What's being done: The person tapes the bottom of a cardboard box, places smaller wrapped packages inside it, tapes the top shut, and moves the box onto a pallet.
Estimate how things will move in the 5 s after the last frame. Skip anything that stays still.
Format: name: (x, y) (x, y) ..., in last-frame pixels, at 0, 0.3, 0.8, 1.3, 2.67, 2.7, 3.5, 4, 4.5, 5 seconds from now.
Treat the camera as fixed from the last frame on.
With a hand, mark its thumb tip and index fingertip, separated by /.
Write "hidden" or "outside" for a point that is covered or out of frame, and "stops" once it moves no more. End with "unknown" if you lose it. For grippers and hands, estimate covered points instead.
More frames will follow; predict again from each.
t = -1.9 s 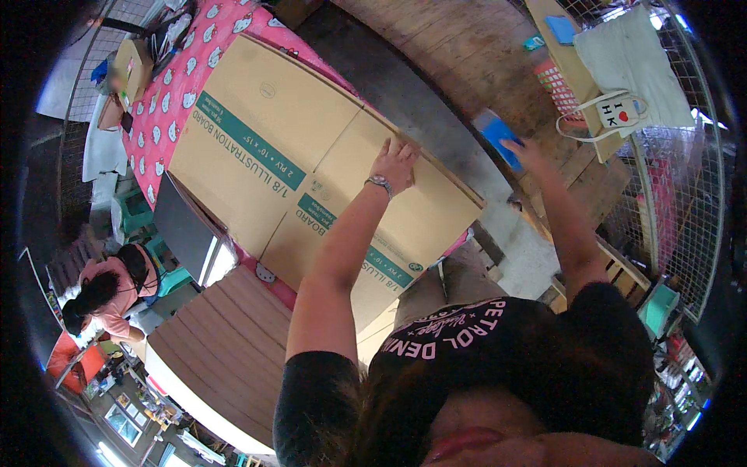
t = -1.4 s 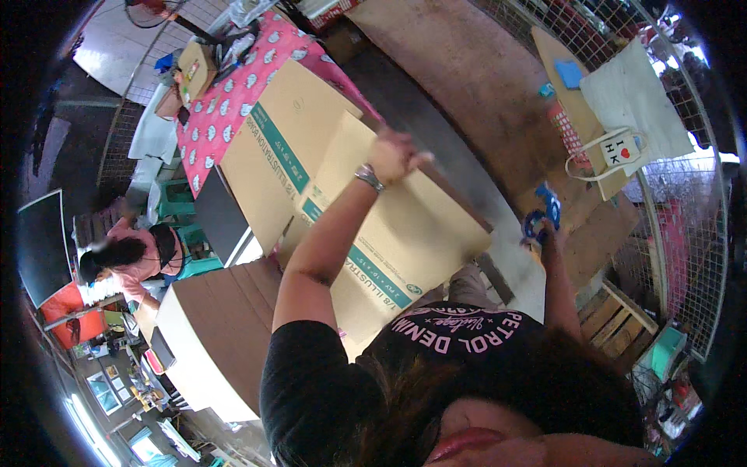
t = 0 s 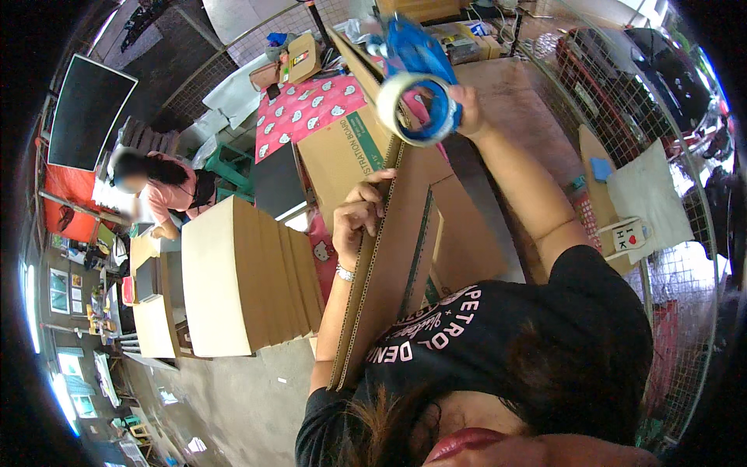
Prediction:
large cardboard box: (403, 239) (436, 222) (413, 234) (396, 239) (368, 200) (369, 198) (378, 206) (389, 214) (385, 205) (387, 216)
blue tape dispenser: (418, 84) (487, 127) (477, 134) (420, 161) (431, 155) (441, 151) (485, 186) (511, 175) (535, 147) (330, 73)
left hand: (337, 211)/(366, 229) (412, 213)/(412, 229) (356, 190)/(372, 210) (347, 199)/(365, 214) (352, 249)/(347, 222) (346, 262)/(343, 239) (290, 315)/(308, 310) (317, 336)/(325, 323) (321, 294)/(300, 292) (413, 257)/(379, 236)
right hand: (454, 89)/(424, 92) (518, 135)/(479, 115) (503, 157)/(467, 121) (466, 179)/(422, 135) (439, 140)/(436, 151) (454, 143)/(449, 154) (499, 177)/(492, 191) (523, 167)/(509, 177) (549, 143)/(537, 138) (334, 56)/(333, 61)

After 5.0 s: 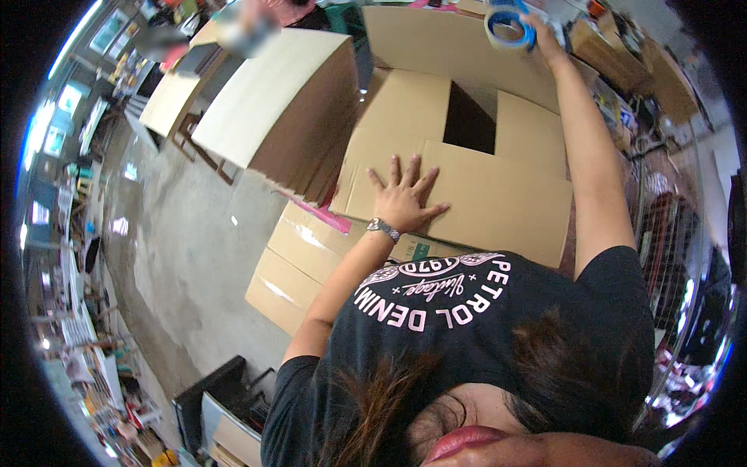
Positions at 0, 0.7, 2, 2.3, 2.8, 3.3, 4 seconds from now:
large cardboard box: (461, 158) (460, 155) (453, 155) (453, 155) (468, 165) (477, 170) (484, 162)
blue tape dispenser: (510, 23) (503, 110) (392, 121) (397, 123) (442, 134) (520, 160) (562, 192)
left hand: (446, 208)/(434, 168) (456, 176)/(445, 134) (321, 115)/(318, 126) (347, 126)/(344, 134) (399, 156)/(383, 123) (487, 189)/(479, 147) (488, 192)/(483, 150)
right hand: (526, 17)/(520, 19) (521, 129)/(512, 114) (385, 130)/(378, 111) (391, 130)/(378, 113) (437, 142)/(427, 129) (518, 172)/(503, 148) (565, 206)/(561, 193)

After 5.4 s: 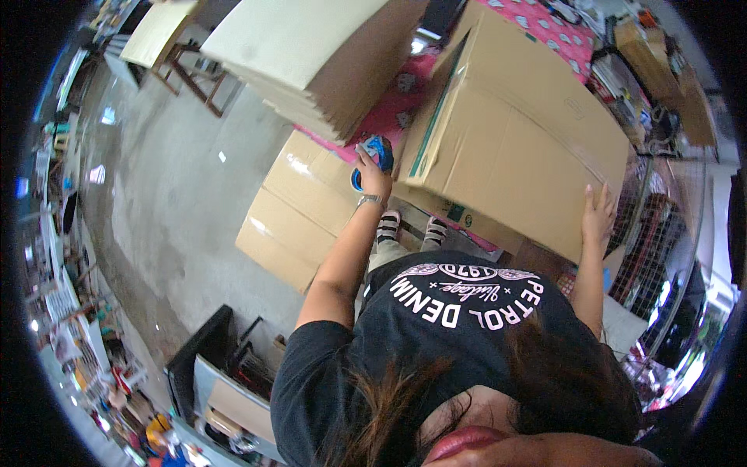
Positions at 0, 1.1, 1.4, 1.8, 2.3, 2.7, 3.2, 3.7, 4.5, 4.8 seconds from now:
large cardboard box: (514, 140) (535, 144) (537, 132) stops
blue tape dispenser: (372, 162) (377, 145) stops
brown paper-wrapped package bundle: (292, 35) (292, 35) (292, 35) (308, 20) (388, 61) (517, 105) (556, 143) (479, 121) (475, 118) (486, 107)
brown paper-wrapped package bundle: hidden hidden hidden hidden outside outside outside outside outside (315, 30)
left hand: (387, 169)/(353, 147) (449, 63)/(445, 69) (351, 4)/outside (205, 42)/(219, 44) (285, 90)/(306, 102) (447, 84)/(455, 99) (548, 91)/(533, 98) (456, 110)/(453, 100) (399, 60)/(409, 51) (237, 39)/(227, 53)
right hand: (589, 190)/(610, 183) (617, 214)/(596, 203) (645, 175)/(644, 171) (397, 50)/(396, 52) (479, 47)/(459, 53) (601, 119)/(574, 118) (611, 176)/(583, 172) (516, 166)/(514, 155) (510, 107)/(518, 113) (389, 30)/(388, 49)

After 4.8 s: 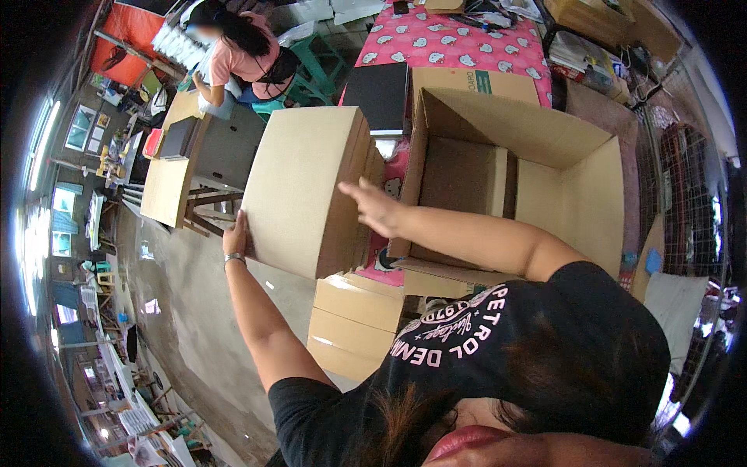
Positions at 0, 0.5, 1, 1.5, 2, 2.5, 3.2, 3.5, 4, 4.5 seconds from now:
brown paper-wrapped package bundle: (298, 187) (330, 228) (580, 217) (580, 222) (544, 219) (543, 218) (543, 205) stops
brown paper-wrapped package bundle: hidden (323, 178) (323, 178) (323, 178) (323, 178) (323, 178) (319, 195) (375, 184) (478, 190) (460, 197)
brown paper-wrapped package bundle: hidden hidden hidden hidden hidden hidden (359, 145) (359, 145) (359, 145) (312, 197)
left hand: (242, 208)/(240, 217) (285, 281)/(304, 270) (451, 219)/(462, 218) (528, 227)/(522, 235) (506, 267)/(514, 227) (476, 163)/(472, 145) (288, 263)/(302, 255) (296, 261)/(316, 235) (417, 219)/(414, 205) (261, 232)/(259, 234)
right hand: (348, 180)/(363, 181) (345, 251)/(375, 197) (615, 228)/(598, 212) (614, 234)/(605, 235) (549, 210)/(552, 190) (528, 209)/(536, 193) (337, 205)/(354, 186) (444, 198)/(440, 180) (508, 218)/(516, 208) (420, 179)/(422, 147)

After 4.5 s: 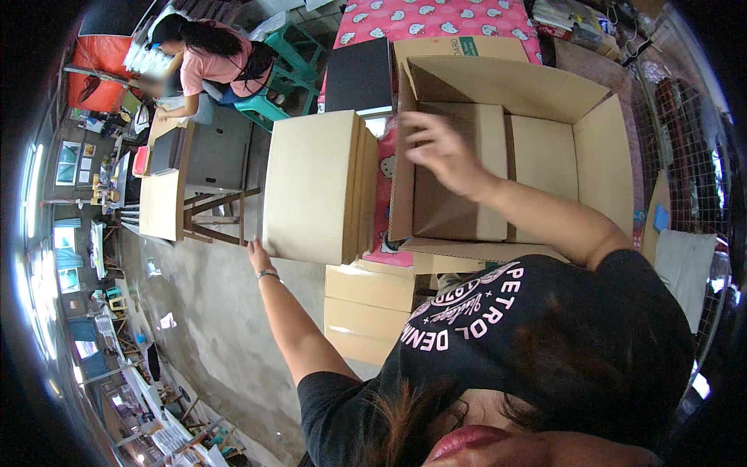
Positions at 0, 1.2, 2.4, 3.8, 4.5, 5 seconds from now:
large cardboard box: (508, 163) (508, 163) (513, 169) (509, 175) (504, 174) (505, 181)
blue tape dispenser: (390, 243) (390, 243) (390, 243) (390, 243) (392, 224) (370, 210)
brown paper-wrapped package bundle: (308, 187) (575, 128) hidden hidden hidden hidden
left hand: (260, 231)/(259, 232) (523, 142)/(522, 153) (525, 196)/(480, 169) (484, 194)/(472, 173) (397, 213)/(387, 216) (386, 212)/(379, 224)
right hand: (417, 154)/(415, 120) (638, 156)/(660, 123) (543, 145)/(538, 127) (489, 135)/(498, 98) (510, 192)/(513, 165) (501, 192)/(506, 166)

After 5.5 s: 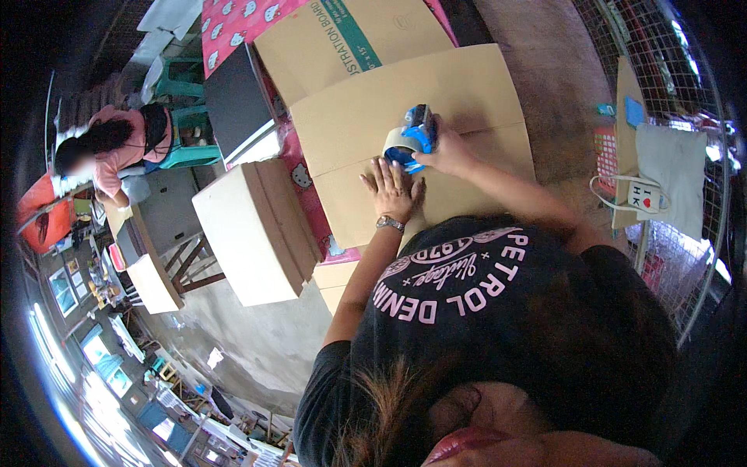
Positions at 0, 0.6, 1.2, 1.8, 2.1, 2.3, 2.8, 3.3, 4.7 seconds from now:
large cardboard box: (409, 140) (408, 142) (408, 142) (408, 142) (407, 142) (408, 136) (432, 134) (422, 149) (418, 147)
blue tape dispenser: (412, 140) (417, 154) (409, 159) (359, 168) (403, 154) (472, 138) (544, 127) (546, 111) (310, 211)
left hand: (420, 181)/(392, 158) (366, 160)/(394, 158) (382, 163)/(389, 157) (307, 183)/(312, 187) (313, 182)/(318, 187) (316, 173)/(306, 170) (423, 167)/(407, 143) (299, 168)/(313, 170) (331, 202)/(349, 195)
right hand: (417, 155)/(428, 121) (434, 167)/(409, 132) (423, 176)/(395, 155) (358, 183)/(343, 171) (407, 167)/(394, 154) (481, 149)/(459, 136) (555, 140)/(537, 123) (542, 125)/(536, 102) (518, 94)/(513, 104)

